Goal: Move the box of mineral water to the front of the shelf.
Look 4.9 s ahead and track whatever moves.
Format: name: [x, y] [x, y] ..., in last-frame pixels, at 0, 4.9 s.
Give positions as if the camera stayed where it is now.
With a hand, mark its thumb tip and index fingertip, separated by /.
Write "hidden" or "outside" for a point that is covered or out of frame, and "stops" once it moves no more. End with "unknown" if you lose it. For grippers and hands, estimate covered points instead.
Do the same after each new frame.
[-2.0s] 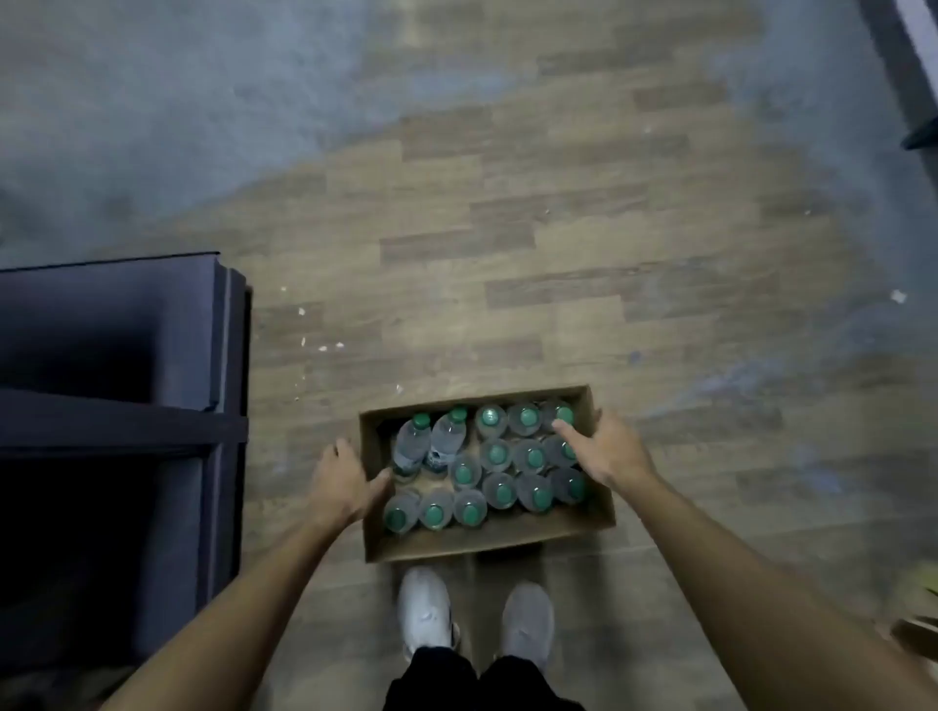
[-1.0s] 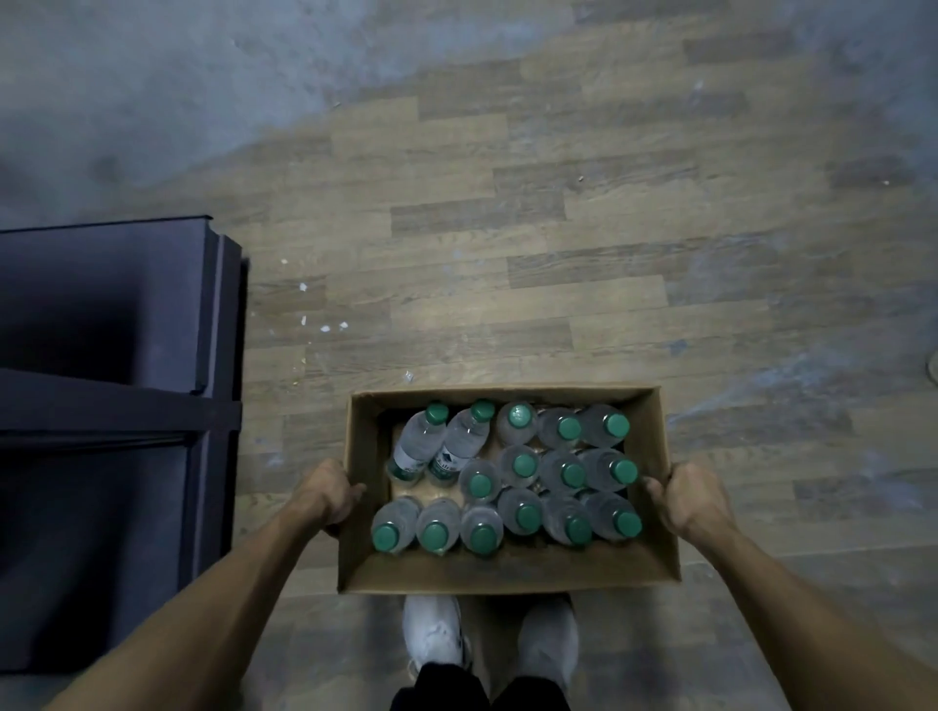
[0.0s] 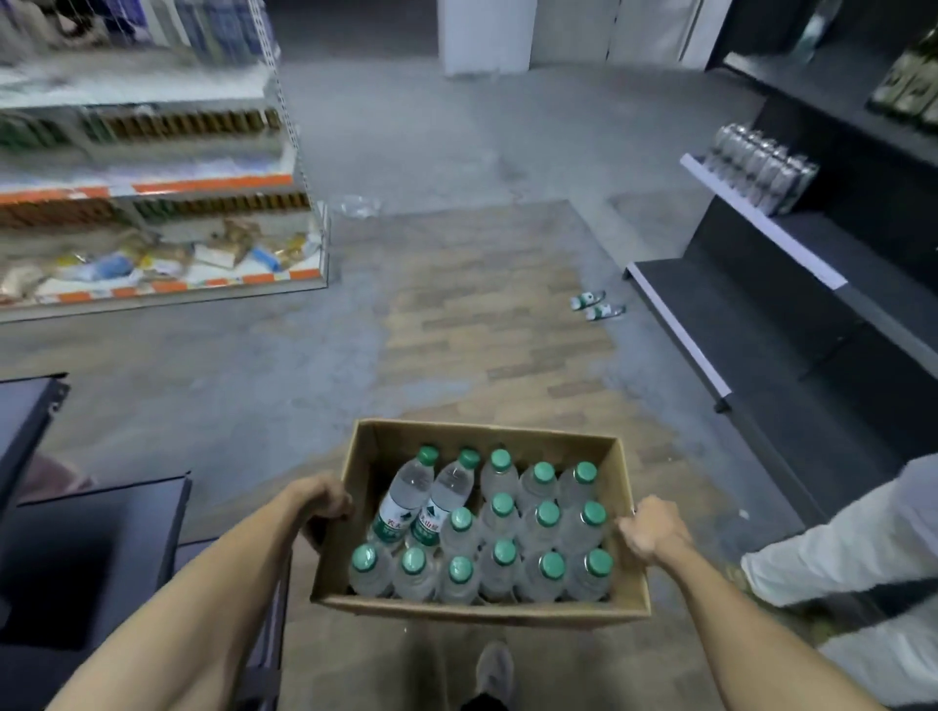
cardboard box of water bottles: [484, 522] [654, 320]
green-capped water bottle: [459, 531] [648, 317]
green-capped water bottle: [403, 497] [652, 302]
green-capped water bottle: [446, 498] [655, 318]
left hand: [345, 509]/[347, 518] [633, 294]/[628, 294]
right hand: [621, 520]/[634, 531] [675, 350]/[674, 360]

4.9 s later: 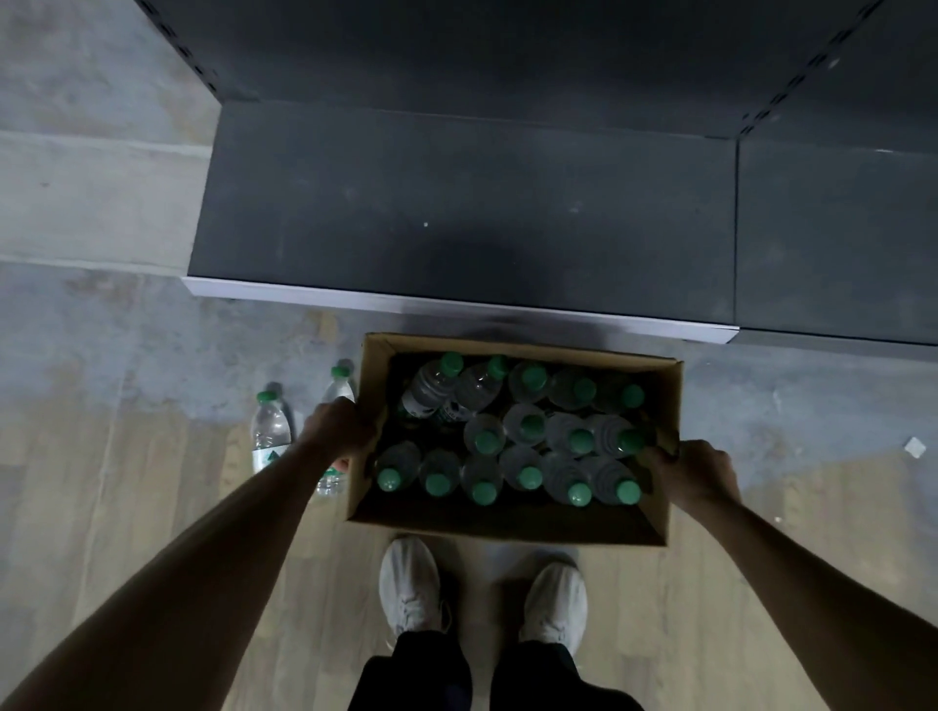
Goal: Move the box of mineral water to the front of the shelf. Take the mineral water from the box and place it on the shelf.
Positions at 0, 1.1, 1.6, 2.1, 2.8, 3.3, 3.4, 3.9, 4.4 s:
cardboard box of water bottles: [514, 438] [480, 449] [480, 449] [480, 449] [480, 449] [480, 449] hidden hidden hidden
green-capped water bottle: [485, 437] [473, 434] [473, 434] [466, 431] hidden hidden hidden hidden hidden
left hand: [369, 424]/[355, 425] [212, 468]/[221, 459] [342, 465]/[346, 448] [349, 461]/[351, 450] [314, 603]/[293, 301] unknown
right hand: [649, 449]/[671, 465] [542, 455]/[567, 396] [478, 449]/[476, 426] [478, 423]/[478, 425] unknown

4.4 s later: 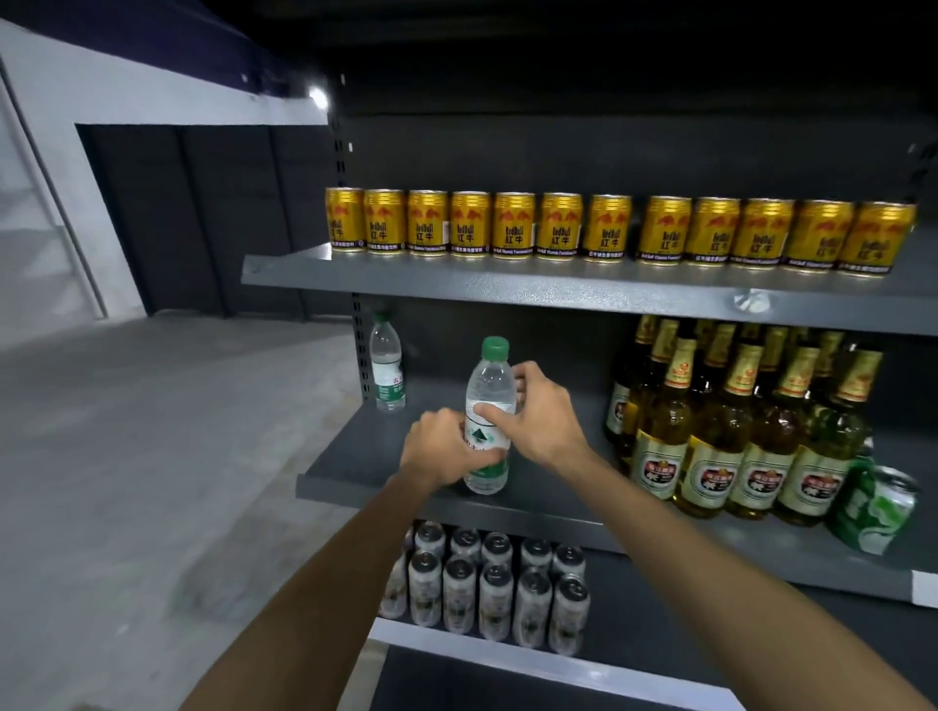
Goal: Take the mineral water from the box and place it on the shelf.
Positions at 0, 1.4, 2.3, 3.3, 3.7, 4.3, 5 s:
green-capped water bottle: [490, 416] [426, 383] [424, 364] stops
left hand: [504, 450]/[476, 446] [432, 408]/[423, 401] [428, 391]/[411, 391] [422, 389]/[407, 389] [427, 394]/[408, 388] [470, 449]/[447, 435] [470, 601]/[453, 590]
right hand: [477, 411]/[506, 384] [411, 373]/[433, 365] [411, 359]/[433, 350] [405, 355]/[430, 345] [433, 368]/[460, 357] [495, 411]/[515, 411] [517, 573]/[542, 558]

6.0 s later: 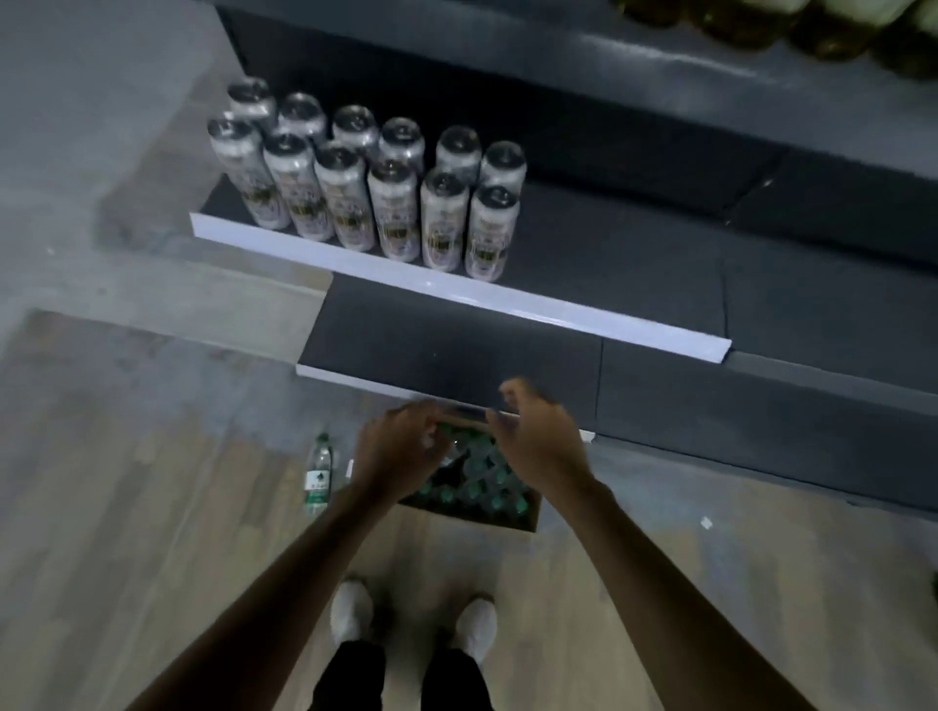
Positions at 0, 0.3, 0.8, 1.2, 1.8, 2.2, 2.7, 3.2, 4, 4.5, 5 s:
green-capped water bottle: [430, 441] [430, 441] [430, 441] [438, 441] [440, 441] [435, 406] [428, 294] outside outside outside outside
left hand: [446, 428]/[443, 415] [434, 453]/[430, 444] [438, 453]/[431, 438] [434, 451]/[424, 428] [441, 446]/[433, 428] [438, 417]/[429, 390] [440, 341]/[405, 311] outside outside outside outside
right hand: [489, 407]/[498, 391] [488, 454]/[496, 441] [459, 452]/[466, 438] [440, 435]/[448, 418] [432, 436]/[445, 422] [419, 407]/[444, 379] [398, 274]/[433, 244] unknown

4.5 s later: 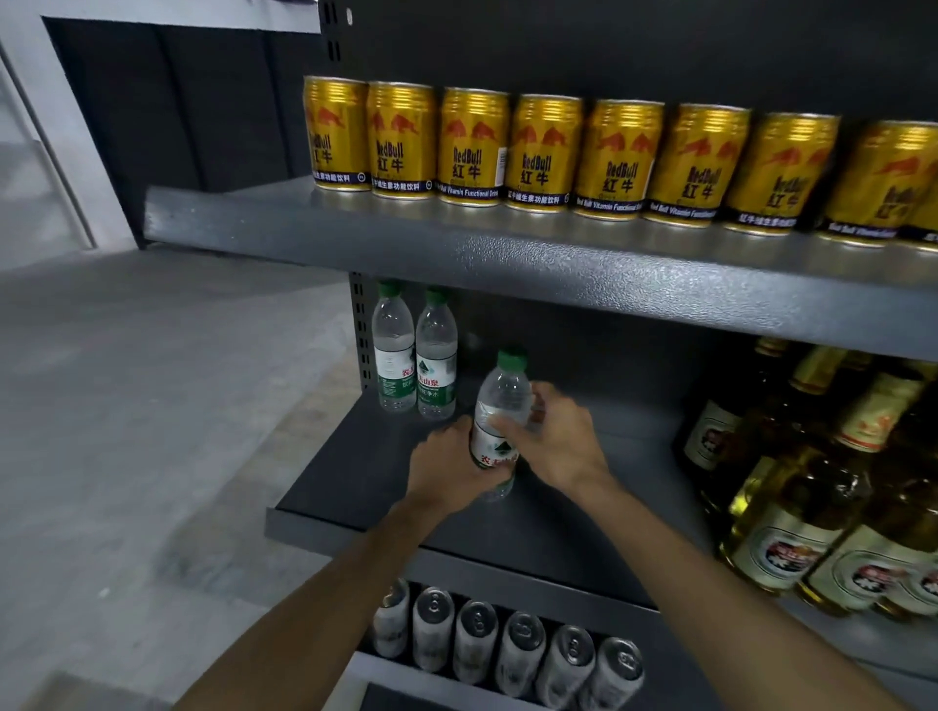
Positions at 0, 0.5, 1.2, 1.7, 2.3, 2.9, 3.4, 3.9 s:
green-capped water bottle: [501, 421] [484, 380] [485, 356] stops
left hand: [515, 463]/[481, 437] [497, 423]/[476, 399] [484, 402]/[460, 392] [482, 402]/[458, 392] [485, 442]/[459, 416] [542, 543]/[501, 513] outside outside
right hand: [490, 420]/[511, 397] [474, 377]/[496, 365] [474, 355]/[495, 341] [472, 355]/[496, 339] [498, 401]/[522, 379] [559, 515]/[583, 469] outside outside

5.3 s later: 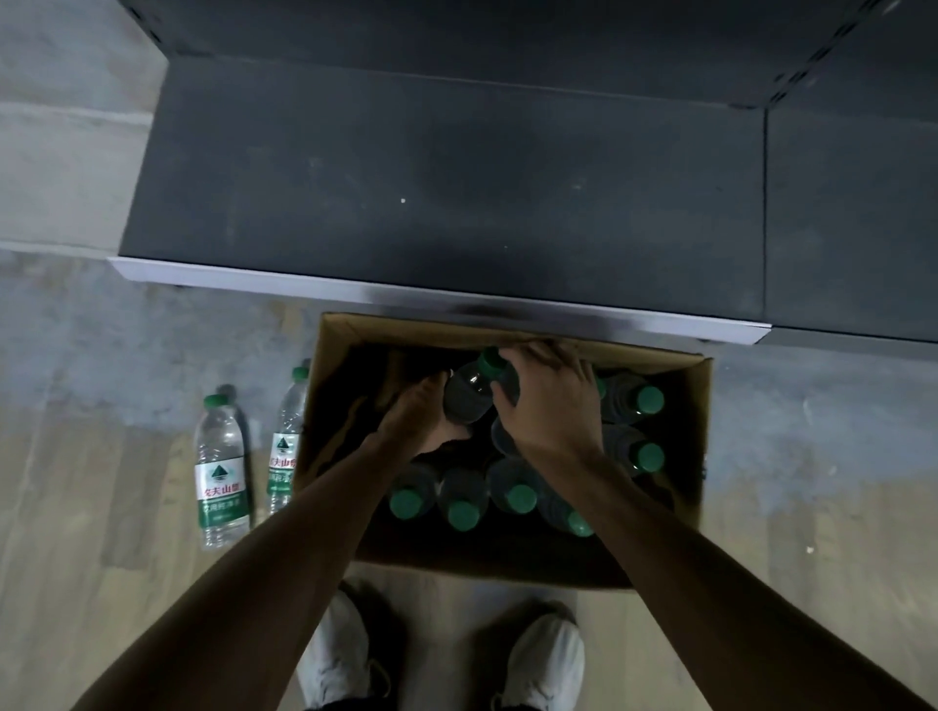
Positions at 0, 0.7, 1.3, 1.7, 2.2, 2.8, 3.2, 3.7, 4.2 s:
right hand: [497, 385]/[506, 359] [449, 431]/[495, 381] unknown

